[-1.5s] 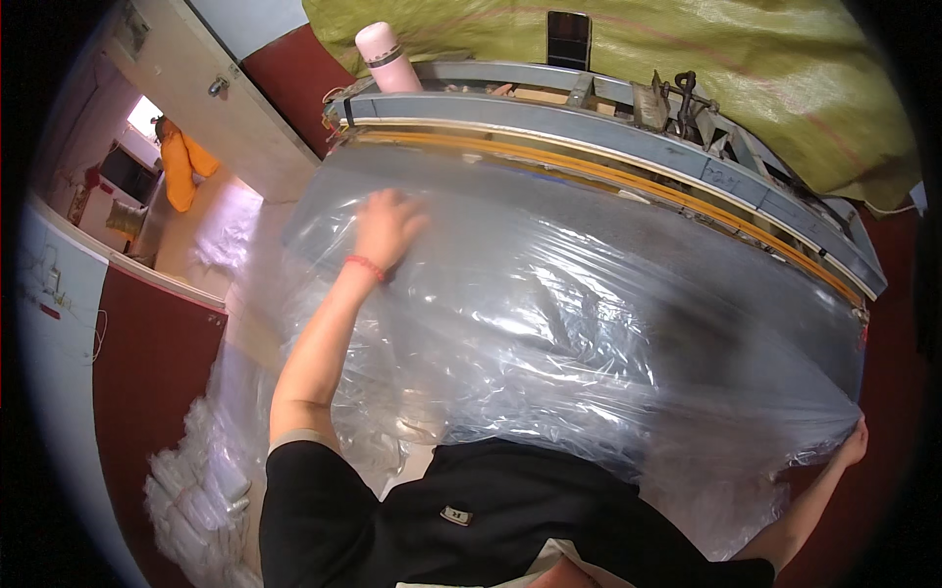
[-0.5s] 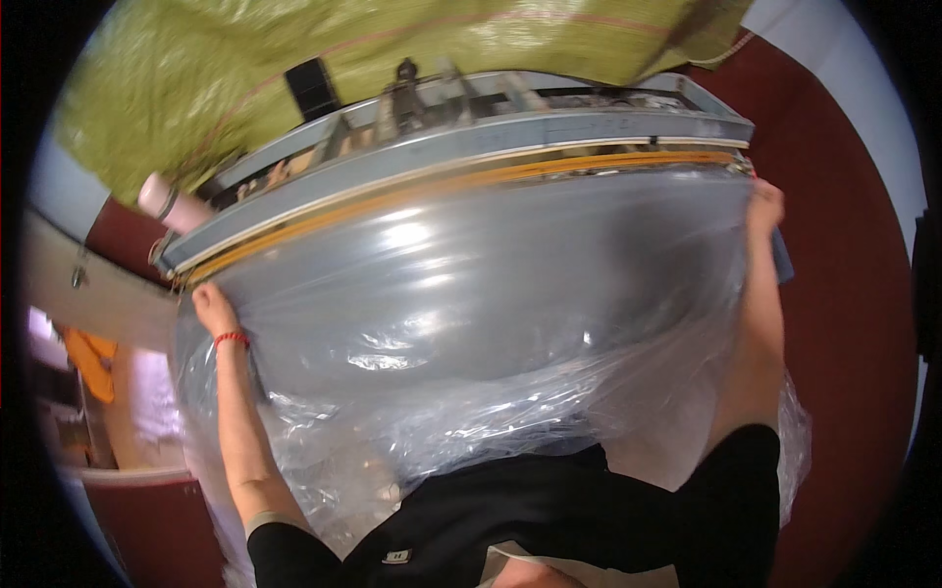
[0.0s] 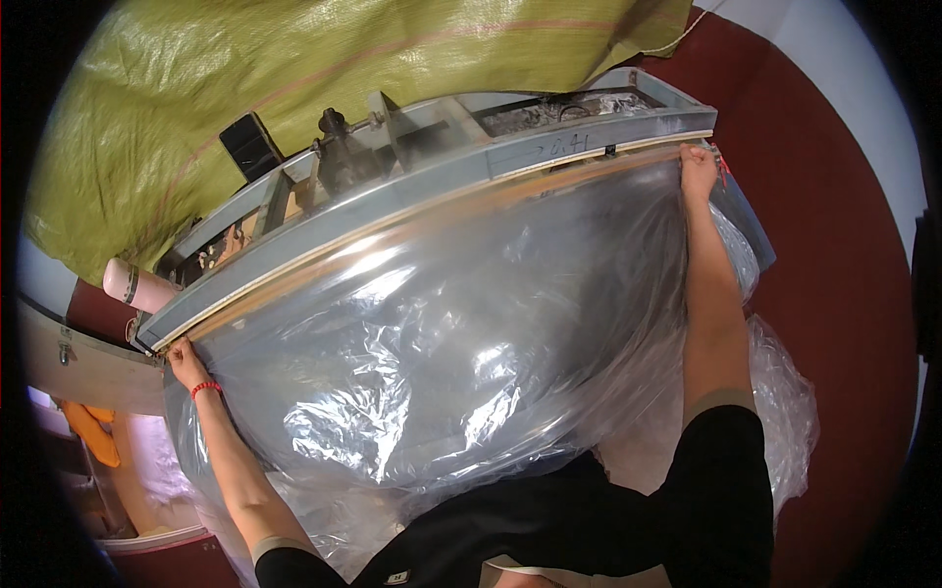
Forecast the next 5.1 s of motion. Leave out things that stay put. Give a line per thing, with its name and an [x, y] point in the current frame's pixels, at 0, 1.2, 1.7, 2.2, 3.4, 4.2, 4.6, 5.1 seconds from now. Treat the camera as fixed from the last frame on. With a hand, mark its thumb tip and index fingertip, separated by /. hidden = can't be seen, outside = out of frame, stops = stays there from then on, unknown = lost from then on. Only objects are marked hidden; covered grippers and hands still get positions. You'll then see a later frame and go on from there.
large clear plastic sheet: [456, 345] [342, 474] [367, 475] [338, 502] [417, 447] [558, 384] [552, 408] [446, 385]
left hand: [178, 339]/[184, 347] [192, 473]/[188, 470] [242, 484]/[246, 483] [177, 483]/[180, 479] [134, 406]/[130, 404] [512, 347]/[516, 303] [653, 366]/[655, 367] [206, 475]/[217, 439]
right hand: [684, 143]/[686, 148] [266, 372]/[239, 340] [371, 330]/[373, 320] [299, 416]/[299, 410] [753, 208]/[754, 213] [738, 211]/[745, 216] [731, 206]/[739, 210] [737, 205]/[745, 206]

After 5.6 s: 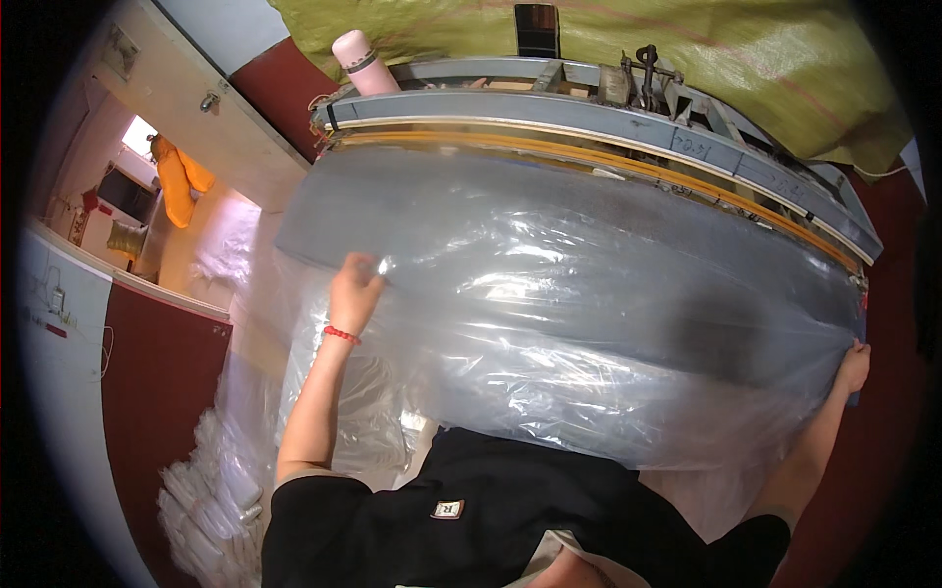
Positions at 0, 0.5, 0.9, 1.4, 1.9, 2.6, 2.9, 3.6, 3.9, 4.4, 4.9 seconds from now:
large clear plastic sheet: [545, 331] [553, 334] [558, 327] [623, 310] [629, 293] [634, 310] [595, 336] [508, 334] [531, 339] [519, 335] [530, 327]
left hand: [378, 276]/[374, 262] [446, 259]/[436, 223] [426, 199]/[411, 182] [382, 153]/[386, 164] [374, 131]/[375, 141] [374, 147]/[375, 164] [507, 168]/[507, 180] [524, 223]/[517, 214] [544, 321]/[558, 315] [268, 227]/[271, 226] [359, 265]/[352, 245]
right hand: [860, 340]/[861, 349] [861, 340]/[862, 349] [880, 364]/[878, 364] [880, 314]/[876, 314] [847, 261]/[846, 268] [861, 308]/[862, 309] [886, 345]/[893, 344] [544, 230]/[531, 236] [653, 196]/[647, 191] [861, 327]/[860, 331] [863, 346]/[862, 352]

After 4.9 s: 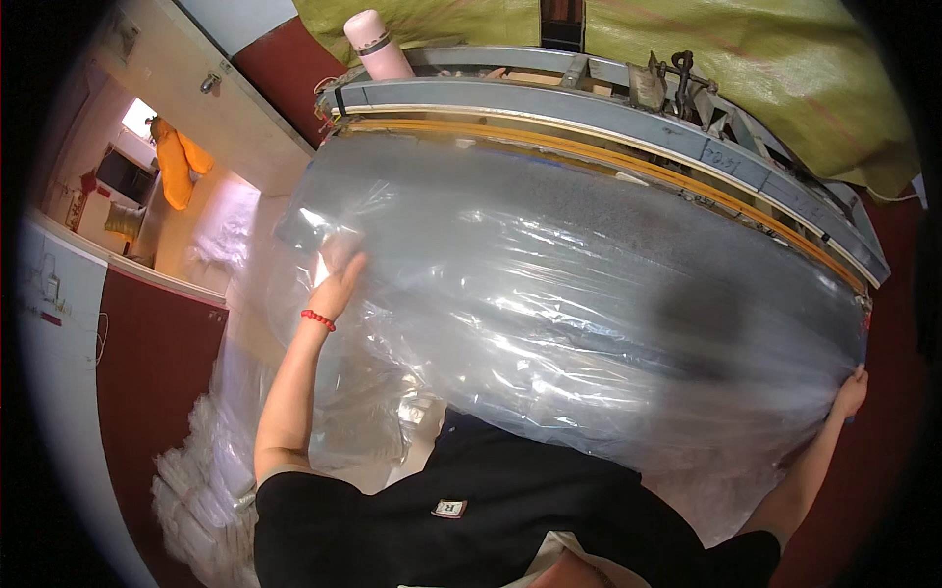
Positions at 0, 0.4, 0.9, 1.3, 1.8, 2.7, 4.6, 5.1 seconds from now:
large clear plastic sheet: [545, 331] [565, 342] [589, 348] [633, 301] [636, 304] [544, 324] [579, 331] [586, 333]
left hand: [368, 258]/[361, 237] [441, 221]/[430, 222] [447, 213]/[443, 207] [401, 128]/[403, 137] [392, 125]/[390, 131] [347, 243]/[344, 223] [462, 171]/[460, 176] [504, 174]/[484, 159]
right hand: [863, 367]/[861, 373] [870, 380]/[867, 378] [885, 420]/[883, 411] [861, 304]/[858, 307] [861, 292]/[860, 295] [788, 304]/[789, 311] unknown

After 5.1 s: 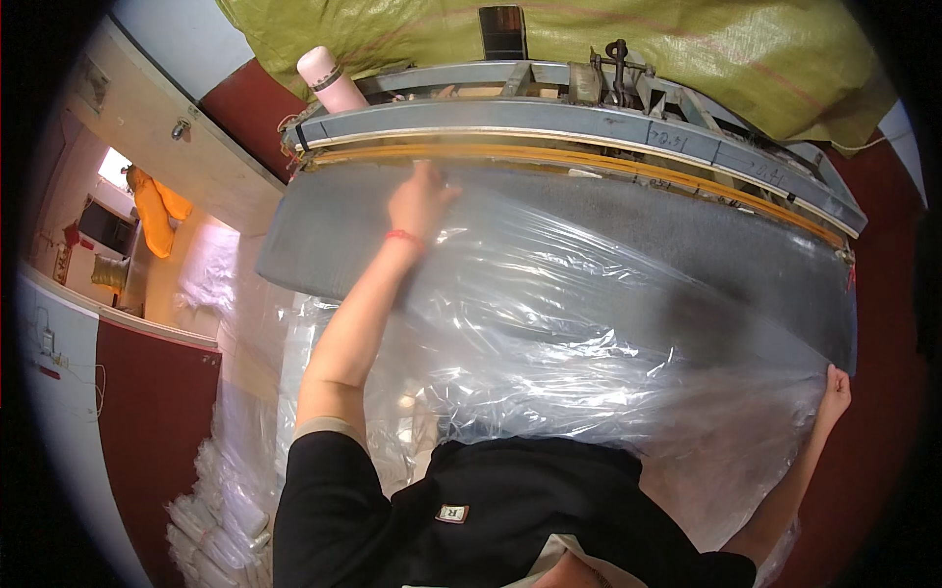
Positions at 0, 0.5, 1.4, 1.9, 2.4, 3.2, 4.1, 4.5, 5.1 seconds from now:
large clear plastic sheet: [559, 331] [589, 326] [579, 299] [578, 325] [564, 344] [480, 323] [457, 302] [424, 341] [302, 396]
left hand: [457, 189]/[437, 177] [438, 171]/[435, 172] [361, 158]/[365, 156] [432, 188]/[436, 190] [551, 264]/[524, 256] [250, 217]/[236, 208] [271, 200]/[268, 196] [306, 336]/[307, 333] [181, 358]/[180, 352]
right hand: [833, 366]/[831, 375] [847, 313]/[845, 318] [811, 223]/[813, 225] [822, 366]/[822, 369] [614, 224]/[623, 175] [859, 314]/[857, 315] [855, 296]/[864, 301] [856, 256]/[865, 253] [569, 176]/[559, 155]

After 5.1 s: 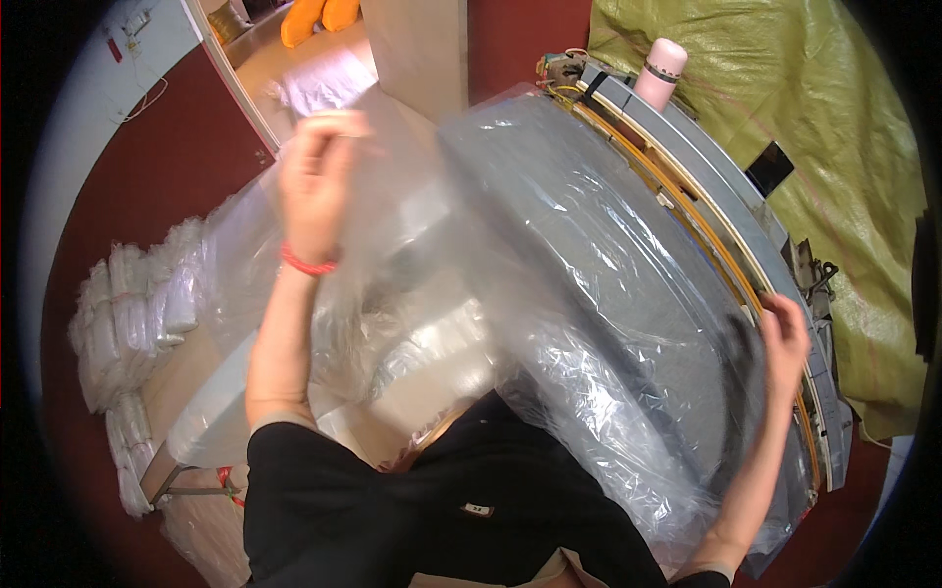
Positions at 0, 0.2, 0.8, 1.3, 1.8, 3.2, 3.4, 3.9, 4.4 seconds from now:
large clear plastic sheet: [486, 316] [488, 362] [601, 330] [562, 256] [702, 407] [706, 489] [707, 483] [655, 402] [663, 409]
left hand: [349, 145]/[357, 139] [650, 302]/[677, 295] [414, 157]/[429, 143] [256, 294]/[257, 282] [609, 326]/[628, 305] [709, 379]/[708, 381] [684, 349]/[683, 353] [642, 234]/[640, 236] [649, 230]/[658, 208]
right hand: [771, 322]/[776, 304] [600, 358]/[608, 305] [831, 299]/[825, 285] [780, 328]/[777, 310] [769, 420]/[776, 410] [778, 533]/[775, 538] [780, 531]/[780, 538] [782, 539]/[778, 545] [790, 580]/[791, 576]

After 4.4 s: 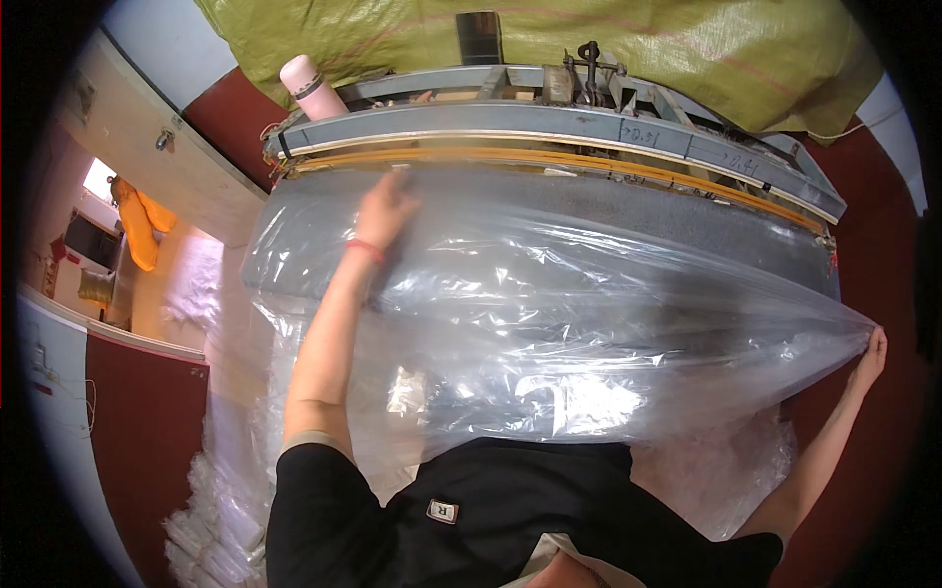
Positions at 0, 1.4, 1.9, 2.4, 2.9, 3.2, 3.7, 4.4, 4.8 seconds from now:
large clear plastic sheet: [559, 323] [583, 287] [523, 304] [511, 330] [518, 335] [522, 326] [562, 296] [559, 306] [574, 331]
left hand: [414, 202]/[409, 179] [320, 163]/[324, 174] [294, 189]/[291, 187] [360, 280]/[346, 249] [360, 233]/[350, 212] [352, 214]/[346, 212] [338, 157]/[338, 163] [316, 179]/[315, 179] [470, 404]/[475, 388]
right hand: [878, 330]/[876, 325] [810, 227]/[815, 230] [716, 163]/[729, 155] [783, 269]/[785, 275] [813, 299]/[813, 308] [818, 292]/[816, 297] [795, 220]/[795, 224] [838, 265]/[851, 261] [832, 333]/[835, 338]

